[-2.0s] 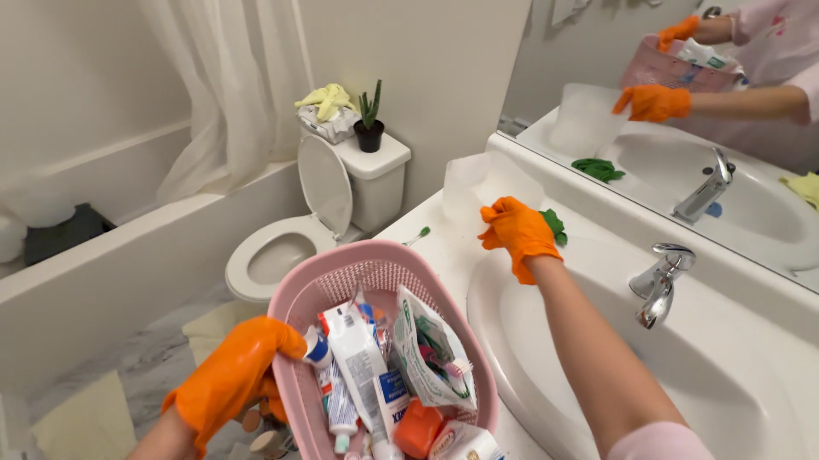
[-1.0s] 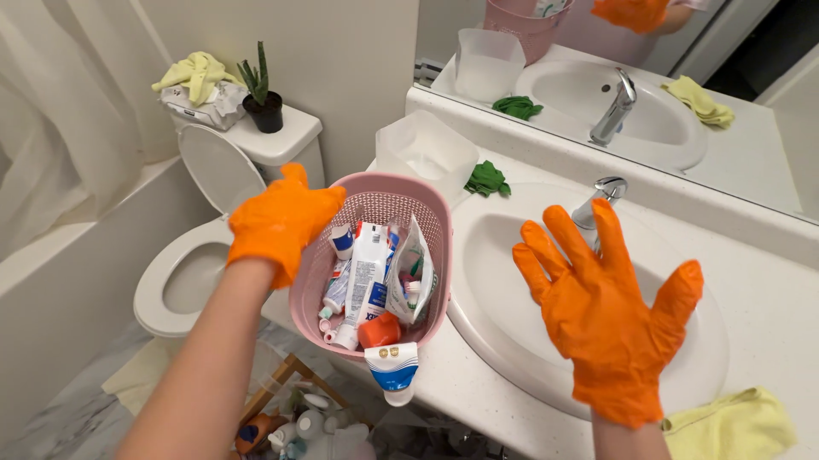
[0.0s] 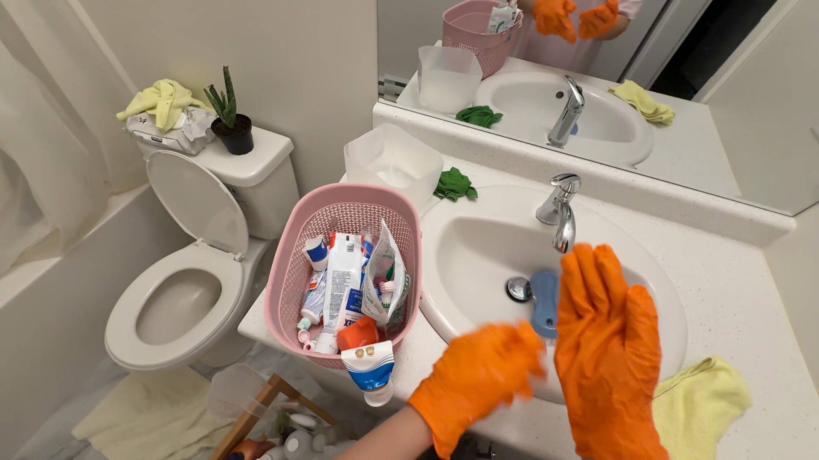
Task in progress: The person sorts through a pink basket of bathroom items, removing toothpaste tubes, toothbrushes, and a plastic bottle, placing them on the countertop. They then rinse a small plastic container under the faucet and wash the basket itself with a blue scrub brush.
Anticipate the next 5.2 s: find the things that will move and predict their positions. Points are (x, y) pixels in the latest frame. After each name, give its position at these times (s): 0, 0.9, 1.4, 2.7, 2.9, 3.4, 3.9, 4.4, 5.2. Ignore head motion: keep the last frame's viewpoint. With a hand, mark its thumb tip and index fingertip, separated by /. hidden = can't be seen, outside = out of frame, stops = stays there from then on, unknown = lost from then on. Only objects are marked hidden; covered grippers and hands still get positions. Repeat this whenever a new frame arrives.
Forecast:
green and white GUM pouch: (385, 275) (385, 275) (385, 275) (344, 266) (339, 261) (380, 237) (533, 271) (558, 288) (655, 255)
left hand: (539, 370)/(546, 360) (496, 321)/(528, 277) (534, 366)/(513, 368) (362, 266)/(354, 275) (357, 261)/(354, 270) (387, 255)/(381, 218) (494, 285)/(493, 248) (518, 303)/(516, 271) (474, 293)/(476, 281)
right hand: (636, 295)/(597, 266) (532, 372)/(506, 391) (631, 315)/(567, 246) (380, 257)/(405, 279) (381, 253)/(397, 266) (467, 240)/(470, 254) (569, 286)/(563, 291) (581, 297)/(570, 297) (693, 220)/(679, 235)

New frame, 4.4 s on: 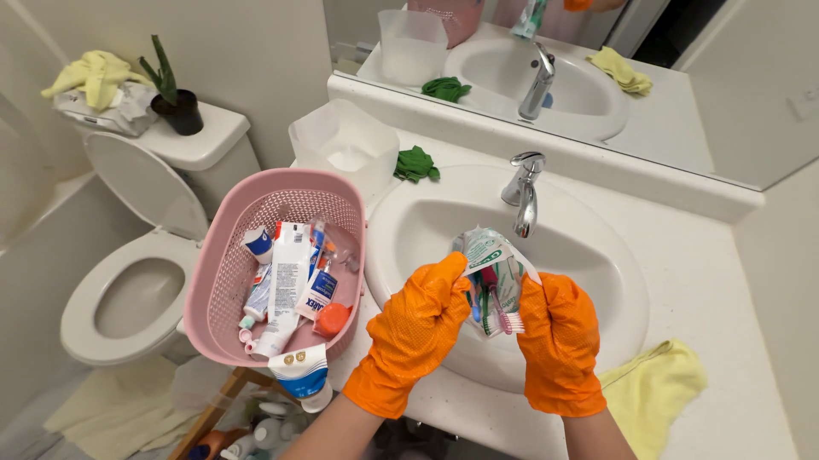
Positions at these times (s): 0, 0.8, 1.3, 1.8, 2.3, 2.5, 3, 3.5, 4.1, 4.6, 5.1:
green and white GUM pouch: (493, 281) (604, 241) (628, 173) (633, 169) (634, 177) stops
white Colgate Total tube: (287, 284) (287, 284) (287, 284) (287, 284) (287, 284) (287, 284) (287, 284) (290, 248) (311, 268) (268, 220) (384, 180)
left hand: (461, 294)/(459, 259) (418, 283)/(426, 269) (385, 283)/(397, 274) (394, 275)/(403, 271) (432, 273)/(430, 252) (420, 269)/(418, 248) (267, 241)/(263, 236) (304, 273)/(283, 270) (307, 282)/(298, 268) (269, 229)/(275, 222) (341, 224)/(362, 227)
right hand: (528, 286)/(519, 285) (653, 198)/(638, 214) (690, 151)/(669, 150) (657, 159)/(657, 172) (610, 172)/(605, 181) (570, 176)/(567, 188) (355, 214)/(353, 212) (289, 245)/(290, 229) (333, 204)/(320, 201) (331, 210)/(331, 193) (378, 205)/(363, 213)

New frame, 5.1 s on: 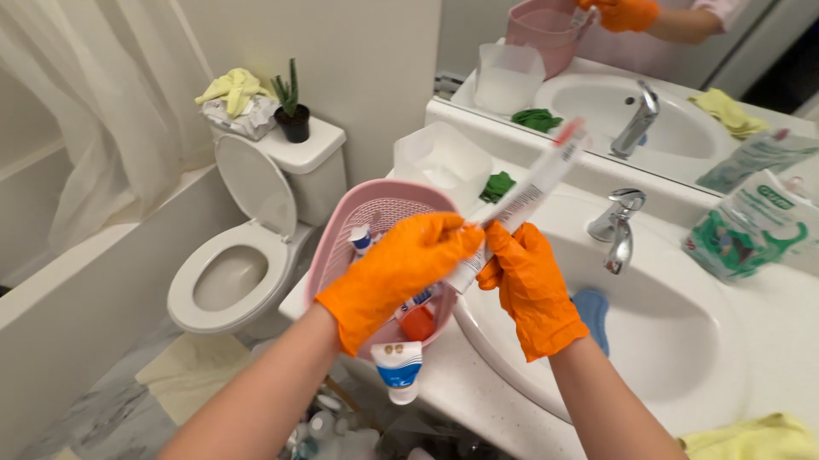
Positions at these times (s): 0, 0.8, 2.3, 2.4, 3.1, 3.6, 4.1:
white Colgate Total tube: (522, 204) (688, 312) (804, 369) (797, 363) (810, 342) stops
left hand: (480, 238)/(491, 243) (607, 334)/(615, 287) (405, 212)/(391, 193) (396, 214)/(385, 201) (394, 244)/(396, 241) (377, 244)/(372, 242) (411, 282)/(399, 262)
right hand: (493, 225)/(473, 230) (650, 293)/(627, 271) outside/(818, 371) outside (571, 254)/(552, 257) (449, 252)/(444, 231) (448, 241)/(446, 224)

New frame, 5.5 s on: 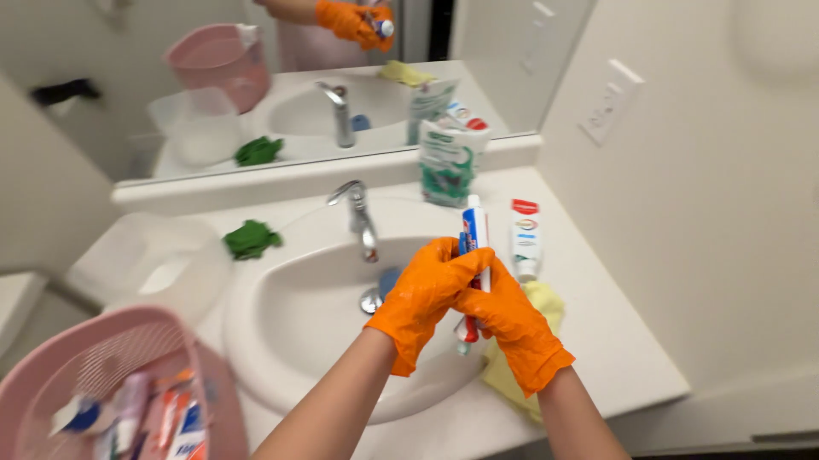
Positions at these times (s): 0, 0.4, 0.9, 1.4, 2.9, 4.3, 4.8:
red and blue Colgate tube: (466, 300) (542, 248) (550, 235) (558, 256) stops
blue Crest toothpaste tube: (477, 243) (584, 232) (572, 251) (568, 266) hidden hidden hidden
short blue and white cut tube piece: (81, 415) (81, 415) (81, 415) (81, 415) hidden (243, 337) (246, 342)
white cut tube piece with blue label: (188, 432) (188, 432) (188, 432) (188, 432) (188, 432) (188, 432) (203, 395)
left hand: (483, 253)/(482, 260) (542, 220)/(549, 223) (550, 215)/(547, 199) (524, 212)/(524, 226) (126, 387)/(117, 376) (179, 422)/(177, 397) (208, 414)/(197, 395)
right hand: (447, 287)/(451, 261) (569, 237)/(558, 237) (569, 233)/(573, 240) (563, 228)/(567, 226) (155, 350)/(150, 324) (210, 370)/(203, 328) (218, 371)/(214, 325)

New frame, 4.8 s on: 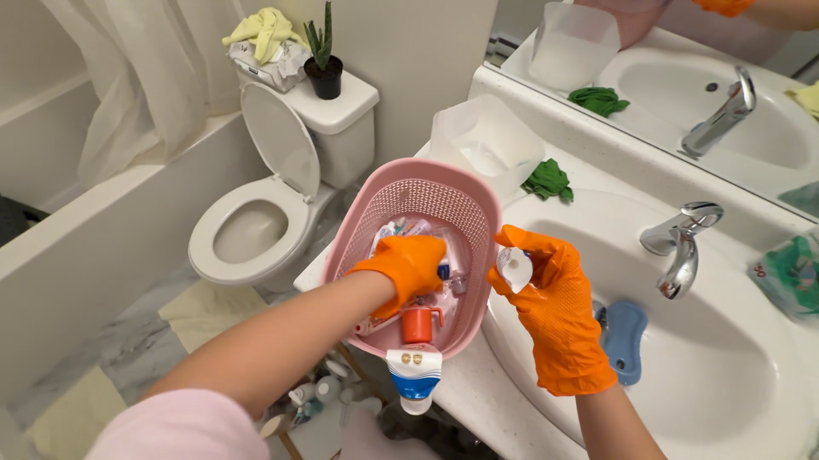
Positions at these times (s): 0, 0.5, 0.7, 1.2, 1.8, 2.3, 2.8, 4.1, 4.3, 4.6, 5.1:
short blue and white cut tube piece: (514, 267) (566, 302) (585, 332) outside outside outside outside hidden hidden hidden hidden
white cut tube piece with blue label: (443, 271) (526, 298) (570, 356) outside outside outside outside hidden hidden hidden hidden
folded white and blue toothpaste tube: (415, 376) (415, 376) (415, 376) (415, 376) (415, 376) (415, 376) (415, 376) (415, 376) (407, 384) (481, 384) outside
translucent gray trash bag: hidden hidden hidden outside (440, 458) (424, 453) outside outside outside outside hidden
left hand: (436, 286)/(434, 266) (533, 323)/(543, 287) (577, 380)/(569, 303) outside/(555, 454) outside/(410, 448) (392, 457)/(401, 431) outside/(382, 456) (327, 388)/(330, 354) (358, 340)/(368, 313) (359, 309)/(377, 279) outside
right hand: (496, 275)/(519, 238) (560, 324)/(550, 271) (567, 370)/(557, 312) outside/(568, 455) outside outside outside (427, 424)/(480, 352) (385, 396)/(453, 343) (506, 399)/(505, 344) outside/(780, 442)

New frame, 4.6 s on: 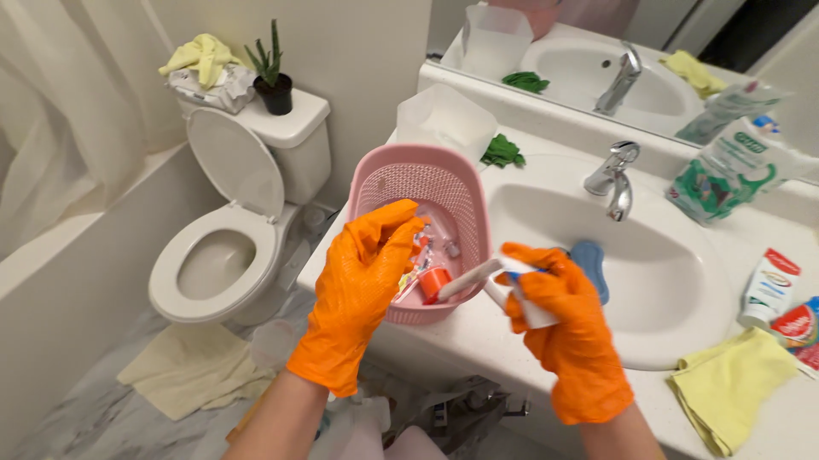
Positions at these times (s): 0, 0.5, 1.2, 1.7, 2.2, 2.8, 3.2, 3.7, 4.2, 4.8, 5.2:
folded white and blue toothpaste tube: (509, 279) (727, 318) (816, 343) outside outside stops
small orange cup: (435, 284) (435, 284) (435, 284) (435, 284) (435, 284) (435, 284) (470, 271) (515, 228) (609, 241) (764, 270) (795, 242)
left hand: (411, 233)/(415, 216) (675, 373)/(655, 308) (761, 299)/(749, 295) (674, 246)/(655, 229) (508, 175)/(510, 168) (442, 242)/(431, 240) (463, 276)/(459, 270) (498, 239)/(511, 216) (492, 227)/(490, 196) (459, 213)/(462, 215) (470, 209)/(470, 218)
right hand: (531, 283)/(517, 254) (805, 334)/(708, 248) (785, 377)/(765, 363) outside/(818, 310) (677, 228)/(744, 197) (514, 217)/(503, 204) (518, 223)/(507, 206) (537, 239)/(526, 223) (641, 249)/(634, 248) (750, 273)/(748, 285) (754, 244)/(748, 247)

